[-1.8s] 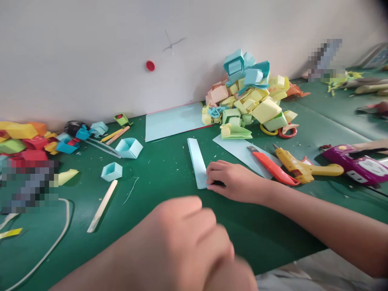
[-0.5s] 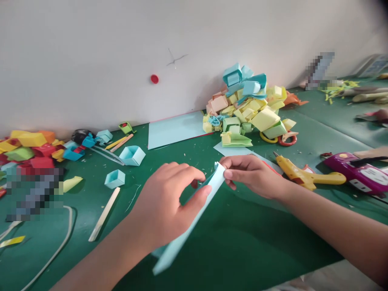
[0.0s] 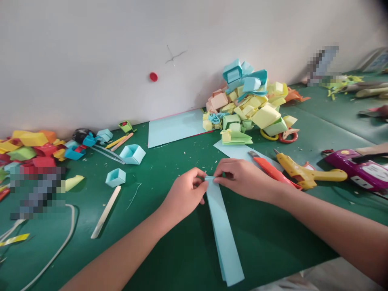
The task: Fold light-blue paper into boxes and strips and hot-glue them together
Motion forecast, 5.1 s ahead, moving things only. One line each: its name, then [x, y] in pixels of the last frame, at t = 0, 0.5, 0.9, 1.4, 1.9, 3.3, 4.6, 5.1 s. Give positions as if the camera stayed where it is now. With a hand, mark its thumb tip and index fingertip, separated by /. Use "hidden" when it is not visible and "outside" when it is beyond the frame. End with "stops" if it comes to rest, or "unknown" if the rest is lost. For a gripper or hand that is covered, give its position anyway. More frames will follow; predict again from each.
light-blue paper strip: [222, 230] [219, 229] [219, 232] [220, 232] [222, 232] [203, 162] [215, 165] [198, 169]
left hand: [206, 182]/[208, 181] [202, 182]/[202, 188] [203, 184]/[200, 192] [205, 184]/[205, 186] [204, 187]/[208, 187] [196, 194]/[196, 207] [201, 192]/[202, 188] [201, 195]/[204, 195]
right hand: [216, 178]/[217, 181] [214, 180]/[217, 184] [216, 181]/[220, 187] [219, 188]/[223, 192] [218, 185]/[216, 187] [222, 195]/[213, 199] [214, 189]/[212, 193] [213, 185]/[211, 192]

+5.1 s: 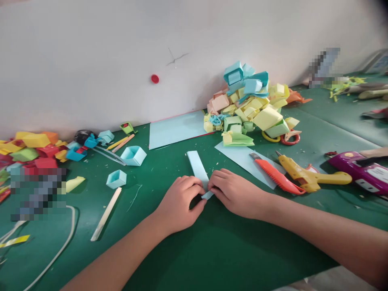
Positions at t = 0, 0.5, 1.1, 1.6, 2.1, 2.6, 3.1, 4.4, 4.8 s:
light-blue paper strip: [199, 171] [199, 171] [200, 170] [198, 169] [197, 228] [210, 224] [203, 224] [207, 225] [208, 226]
left hand: [202, 198]/[205, 198] [200, 193]/[202, 197] [202, 192]/[203, 196] [201, 190]/[199, 195] [209, 189]/[212, 190] [201, 186]/[205, 187] [200, 185]/[201, 192] [199, 190]/[203, 193] [198, 193]/[204, 193]
right hand: [214, 188]/[212, 195] [213, 186]/[212, 192] [214, 186]/[211, 189] [212, 190]/[208, 189] [213, 186]/[216, 192] [212, 183]/[213, 186] [212, 187]/[213, 189] stops

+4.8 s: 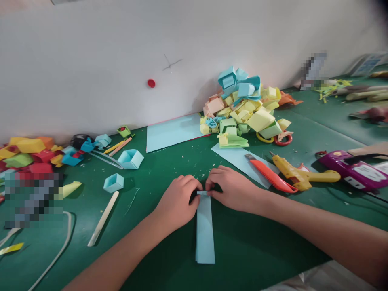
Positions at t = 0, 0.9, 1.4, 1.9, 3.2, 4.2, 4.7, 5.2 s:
light-blue paper strip: [205, 227] [197, 170] [196, 172] [196, 170] [196, 170] [194, 170] [203, 203] [206, 219]
left hand: [195, 195]/[201, 194] [193, 184]/[196, 191] [197, 193]/[202, 194] [196, 188]/[199, 194] [199, 190]/[199, 189] [201, 189]/[201, 185] [203, 185]/[209, 184] [206, 183]/[210, 185]
right hand: [210, 192]/[209, 193] [209, 183]/[208, 184] [209, 188]/[209, 192] [209, 187]/[207, 185] [207, 185]/[204, 184] [208, 183]/[205, 184] [214, 183]/[211, 186] [214, 189]/[212, 186]

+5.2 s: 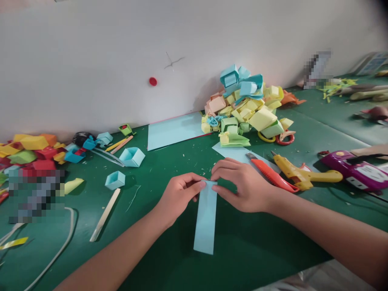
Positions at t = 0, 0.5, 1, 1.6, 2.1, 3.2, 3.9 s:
light-blue paper strip: [206, 217] [211, 215] [213, 213] [214, 216] [214, 216] [215, 215] [201, 176]
left hand: [206, 181]/[210, 184] [202, 188]/[202, 190] [201, 187]/[198, 193] [203, 191]/[200, 198] [203, 188]/[204, 188] [204, 189]/[204, 190] [200, 188]/[201, 194]

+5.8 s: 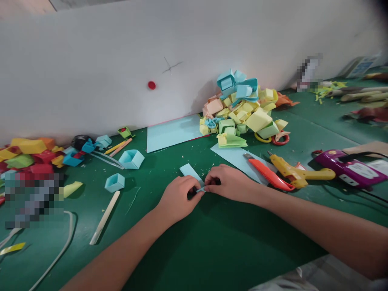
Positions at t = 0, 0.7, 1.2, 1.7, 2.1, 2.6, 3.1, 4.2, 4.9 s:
light-blue paper strip: [192, 175] [197, 172] [195, 172] [195, 171] [195, 171] [206, 197] [212, 205] stops
left hand: [200, 191]/[198, 194] [200, 191]/[195, 196] [200, 190]/[195, 194] [200, 189]/[195, 193] [197, 185]/[197, 188] [202, 183]/[202, 183] [200, 184]/[201, 186] [197, 193]/[199, 198] [199, 192]/[199, 193]
right hand: [206, 187]/[208, 188] [206, 186]/[209, 189] [206, 185]/[208, 183] [207, 188]/[209, 187] [206, 183]/[204, 183] [211, 179]/[214, 184] [209, 182]/[209, 185] [212, 185]/[210, 189] [209, 186]/[205, 187]

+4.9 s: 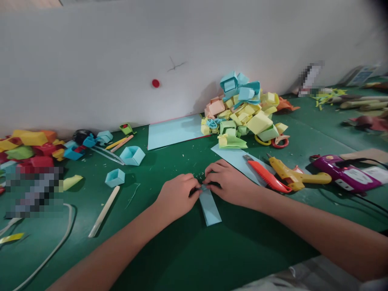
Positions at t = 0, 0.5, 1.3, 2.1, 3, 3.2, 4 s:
light-blue paper strip: [209, 205] [206, 206] [204, 197] [199, 174] stops
left hand: [198, 191]/[198, 192] [198, 191]/[200, 190] [197, 183]/[199, 186] [195, 184]/[197, 192] [199, 190]/[202, 188] [201, 191]/[200, 190] [202, 190]/[199, 187]

